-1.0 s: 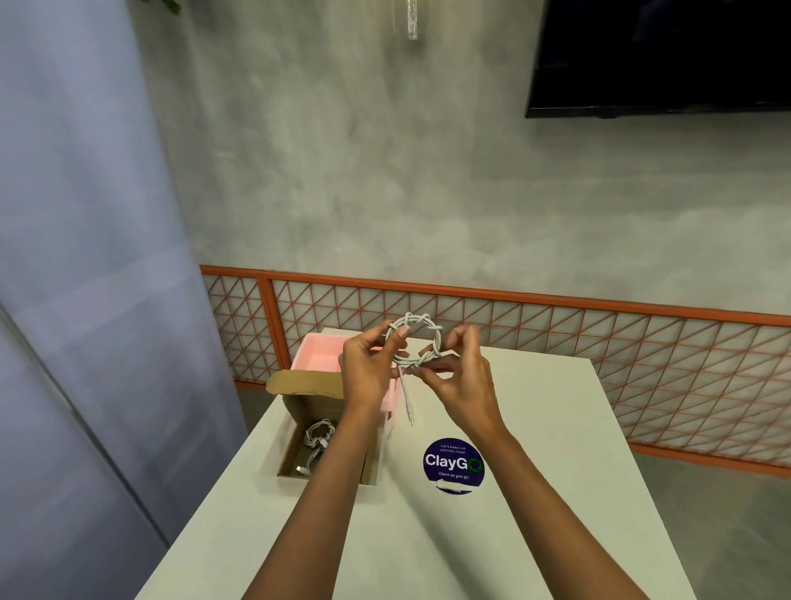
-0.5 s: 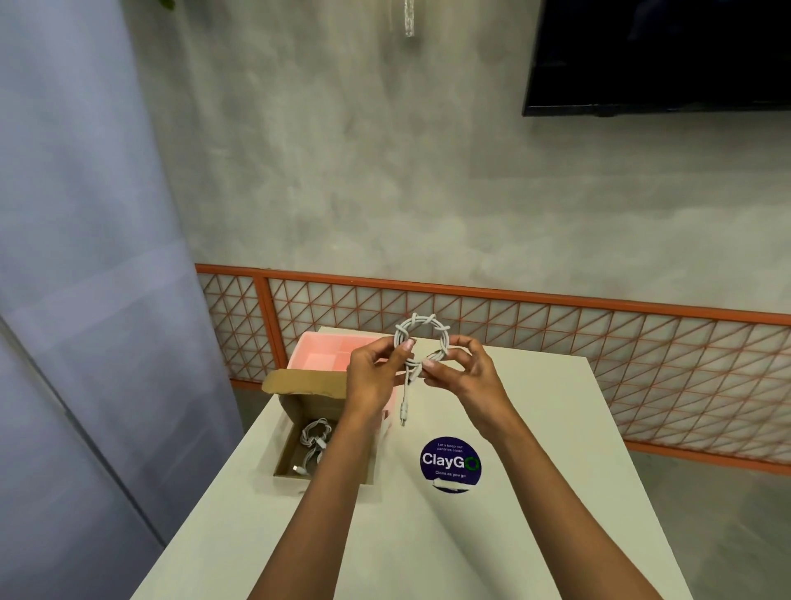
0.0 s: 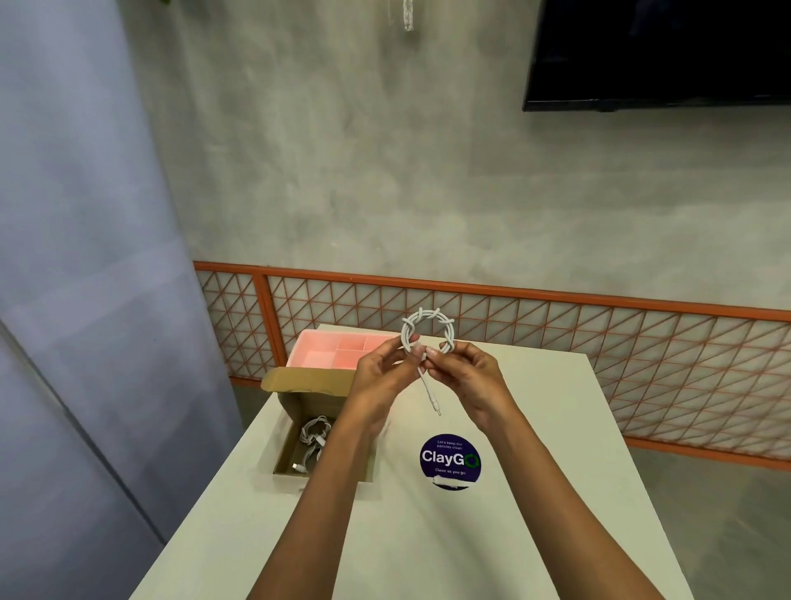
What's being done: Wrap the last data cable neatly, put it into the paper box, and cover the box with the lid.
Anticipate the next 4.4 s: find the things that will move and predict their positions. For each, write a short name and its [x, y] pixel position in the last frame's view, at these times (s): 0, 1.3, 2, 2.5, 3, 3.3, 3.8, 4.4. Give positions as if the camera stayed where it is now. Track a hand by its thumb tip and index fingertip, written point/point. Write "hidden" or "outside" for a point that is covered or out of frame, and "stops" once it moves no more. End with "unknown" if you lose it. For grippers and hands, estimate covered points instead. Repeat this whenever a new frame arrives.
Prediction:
coiled white data cable: [428, 335] [420, 350] [425, 359] [427, 357] [421, 369] [406, 388] [350, 459] [334, 427]
left hand: [422, 348]/[424, 336] [412, 356]/[412, 345] [411, 362]/[414, 350] [407, 360]/[410, 355] [400, 366]/[406, 358] [390, 382]/[393, 380] [338, 449]/[337, 453] [322, 446]/[322, 425]
right hand: [429, 354]/[436, 347] [428, 346]/[429, 348] [431, 355]/[428, 358] [436, 346]/[428, 350] [426, 369]/[420, 366] [419, 387]/[424, 382] [370, 454]/[372, 455] [352, 437]/[348, 432]

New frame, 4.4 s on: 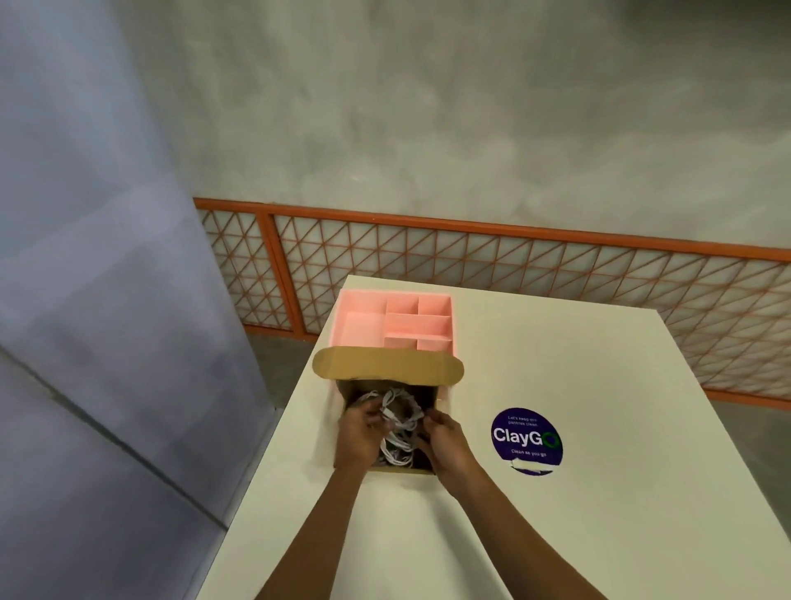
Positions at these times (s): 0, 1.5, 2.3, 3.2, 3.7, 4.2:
coiled white data cable: [400, 411] [399, 431] [399, 431] hidden hidden hidden
brown cardboard box with hinged lid: [388, 406] [388, 404] [388, 424] stops
left hand: [387, 432]/[382, 406] [338, 376]/[307, 345] [343, 427]/[332, 402] [323, 454]/[329, 435] [350, 447]/[331, 462] [348, 455]/[329, 449]
right hand: [424, 423]/[414, 414] [434, 382]/[474, 336] [424, 441]/[430, 385] [428, 466]/[424, 430] [429, 458]/[428, 441] [417, 434]/[417, 441]

